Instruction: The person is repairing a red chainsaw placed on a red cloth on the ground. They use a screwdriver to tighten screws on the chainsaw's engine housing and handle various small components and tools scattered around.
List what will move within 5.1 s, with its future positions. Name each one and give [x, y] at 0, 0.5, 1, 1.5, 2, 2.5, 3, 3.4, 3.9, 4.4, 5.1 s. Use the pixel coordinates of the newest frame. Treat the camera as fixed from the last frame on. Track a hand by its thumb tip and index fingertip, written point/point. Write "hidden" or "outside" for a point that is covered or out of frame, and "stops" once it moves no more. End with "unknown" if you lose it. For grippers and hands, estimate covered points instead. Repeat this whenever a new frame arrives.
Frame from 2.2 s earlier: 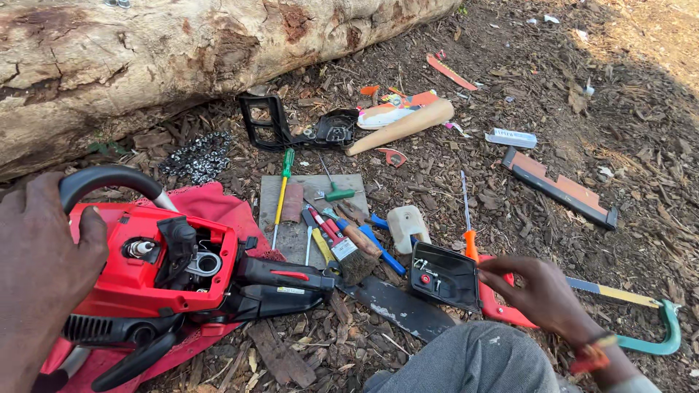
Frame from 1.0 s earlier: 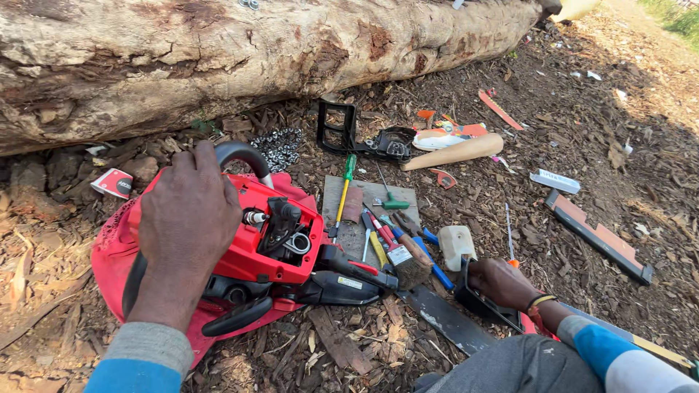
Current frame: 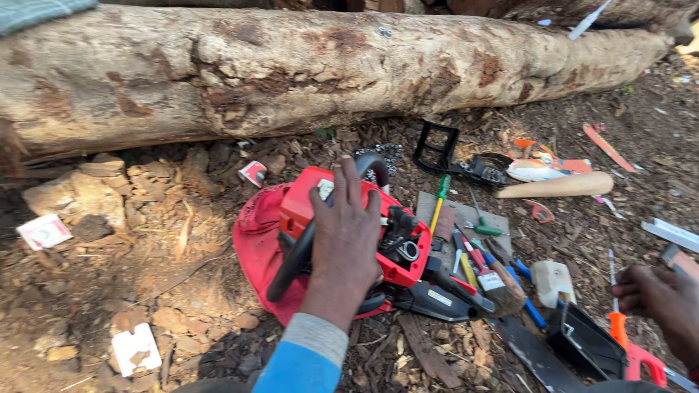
small metal screw: hidden [449, 230] [431, 269] [443, 264] hidden hidden hidden hidden hidden hidden hidden
left hand: [367, 248]/[368, 184] [357, 244]/[360, 198] [427, 272]/[430, 262] [445, 271]/[445, 251] [447, 266]/[450, 231] [401, 243]/[409, 223] [380, 245]/[388, 219] [380, 247]/[390, 223] [379, 263]/[389, 229] [373, 261]/[389, 234] [377, 268]/[387, 239]
right hand: [625, 267]/[616, 282] [458, 234]/[450, 239] [434, 276]/[424, 273] [453, 264]/[437, 271] [452, 266]/[441, 255] [437, 257]/[428, 245] [408, 278]/[401, 264] [403, 273]/[403, 265] [417, 280]/[401, 264] [410, 275]/[402, 259] [400, 281]/[399, 270]

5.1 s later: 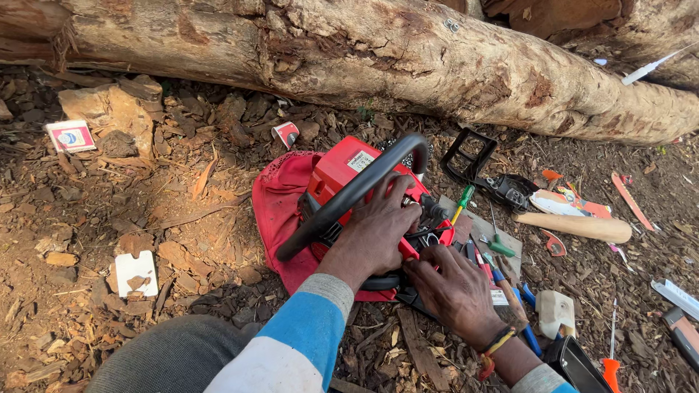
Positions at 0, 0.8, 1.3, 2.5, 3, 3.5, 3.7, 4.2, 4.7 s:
green T-handle screwdriver: [500, 247] [500, 247] [500, 247] [557, 255] [596, 221] [574, 176] [647, 162] [490, 202] [470, 198]
left hand: [389, 258]/[407, 231] [385, 279]/[395, 237] [384, 280]/[387, 241] [396, 280]/[402, 238] [447, 266]/[455, 240] [438, 256]/[432, 261] [429, 284]/[413, 286] [433, 247]/[433, 238] [428, 245]/[429, 233]
right hand: [410, 276]/[413, 264] [509, 277]/[508, 270] [520, 291]/[517, 285] [537, 263]/[546, 255] [564, 235]/[562, 224] [545, 181]/[548, 168] [617, 169]/[606, 160] [470, 210]/[477, 189] [476, 208]/[467, 182]

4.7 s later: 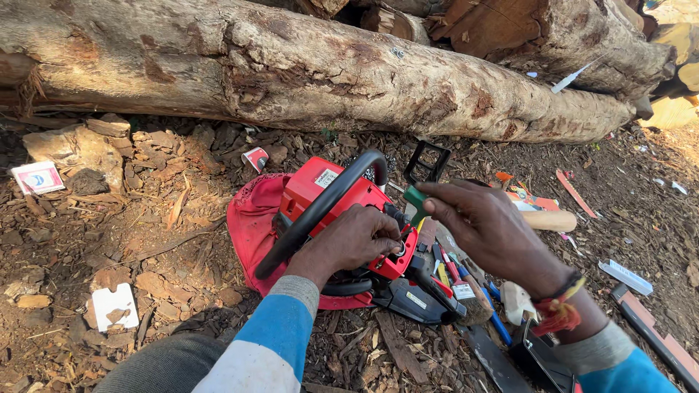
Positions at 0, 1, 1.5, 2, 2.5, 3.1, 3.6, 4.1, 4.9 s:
green T-handle screwdriver: [416, 201] [429, 215] [439, 223] [431, 222] [411, 212] [433, 214] [419, 211] [412, 207] [415, 219]
left hand: [394, 249]/[395, 238] [405, 251]/[403, 243] [399, 259]/[401, 250] [404, 255]/[396, 250] [400, 254]/[396, 253] [424, 239]/[410, 233] [412, 251]/[409, 243] [401, 253]/[400, 248] [399, 251]/[395, 245]
right hand: [428, 210]/[419, 189] [430, 210]/[425, 191] [433, 230]/[412, 209] [482, 199]/[404, 196] [474, 222]/[400, 228] [446, 216]/[418, 189] [426, 205]/[410, 202] [426, 210]/[405, 209] [395, 146]/[393, 101]

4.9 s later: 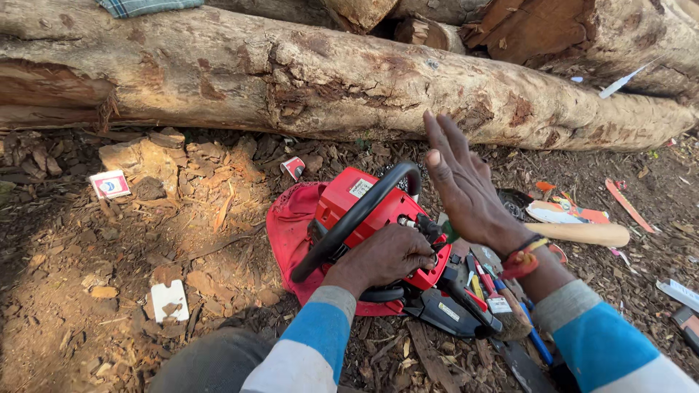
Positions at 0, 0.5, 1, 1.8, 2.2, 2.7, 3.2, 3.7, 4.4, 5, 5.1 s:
green T-handle screwdriver: [450, 230] [471, 230] stops
left hand: [433, 262]/[429, 256] [438, 264]/[439, 257] [428, 265]/[432, 260] [425, 266]/[427, 264] [423, 266]/[421, 264] [426, 268]/[422, 267] [448, 256]/[443, 253] [443, 265]/[433, 262] stops
right hand: [430, 158]/[428, 114] [498, 234]/[488, 242] [474, 199]/[464, 210] [504, 270]/[490, 271] [459, 199]/[426, 202] [502, 244]/[434, 207] [487, 221]/[457, 190] [463, 218]/[503, 223] [463, 209]/[453, 188] [477, 217]/[436, 210] [491, 249]/[447, 217]

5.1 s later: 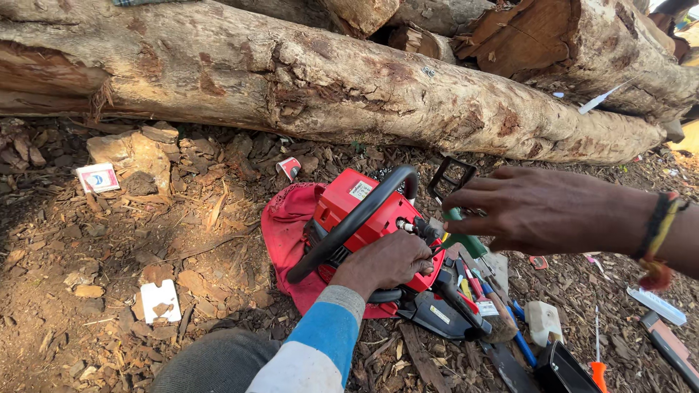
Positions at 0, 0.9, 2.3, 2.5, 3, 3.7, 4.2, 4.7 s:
left hand: [431, 267]/[422, 266] [434, 268]/[414, 269] [449, 265]/[431, 266] [447, 263]/[430, 264] [444, 267]/[423, 266] [439, 266]/[422, 266] [439, 271]/[424, 268] [435, 270]/[421, 270]
right hand: [486, 252]/[445, 221] [448, 217]/[482, 240] [460, 225]/[490, 243] [484, 246]/[442, 218] [470, 237]/[445, 211] [450, 221]/[454, 215] [463, 252]/[475, 238] [500, 232]/[498, 254]

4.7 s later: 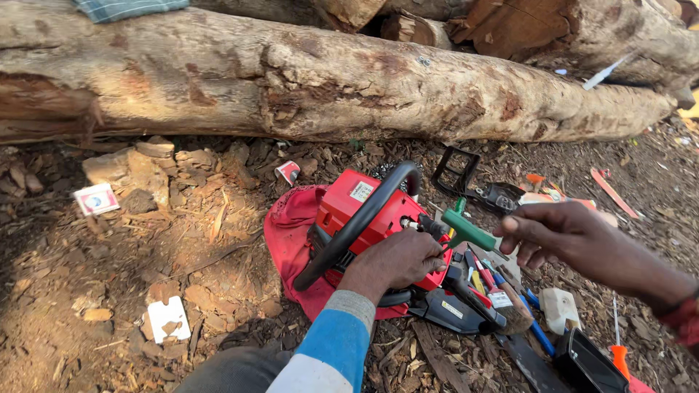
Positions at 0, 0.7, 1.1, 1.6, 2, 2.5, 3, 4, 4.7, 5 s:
red chainsaw: [384, 239] [373, 251] [373, 251] [373, 249] [372, 249] [372, 248] [384, 245] stops
green T-handle screwdriver: [466, 230] [466, 230] [466, 230] [466, 230] [466, 230] [466, 230] [458, 239] [443, 233] [465, 227] [464, 231]
left hand: [444, 265]/[430, 265] [426, 274]/[417, 272] [428, 275]/[415, 276] [428, 274]/[412, 274] [427, 276]/[409, 275] [428, 278]/[409, 277] [429, 276]/[419, 272] [433, 277]/[430, 263] [432, 273]/[426, 265] [435, 271]/[433, 260]
right hand: [508, 223]/[508, 244] [421, 305]/[416, 301] [422, 298]/[416, 308] [432, 300]/[418, 309] [426, 301]/[411, 306] [424, 299]/[413, 320] [464, 263]/[439, 226] [465, 259]/[417, 257] [452, 256]/[471, 223] [471, 265]/[442, 255]

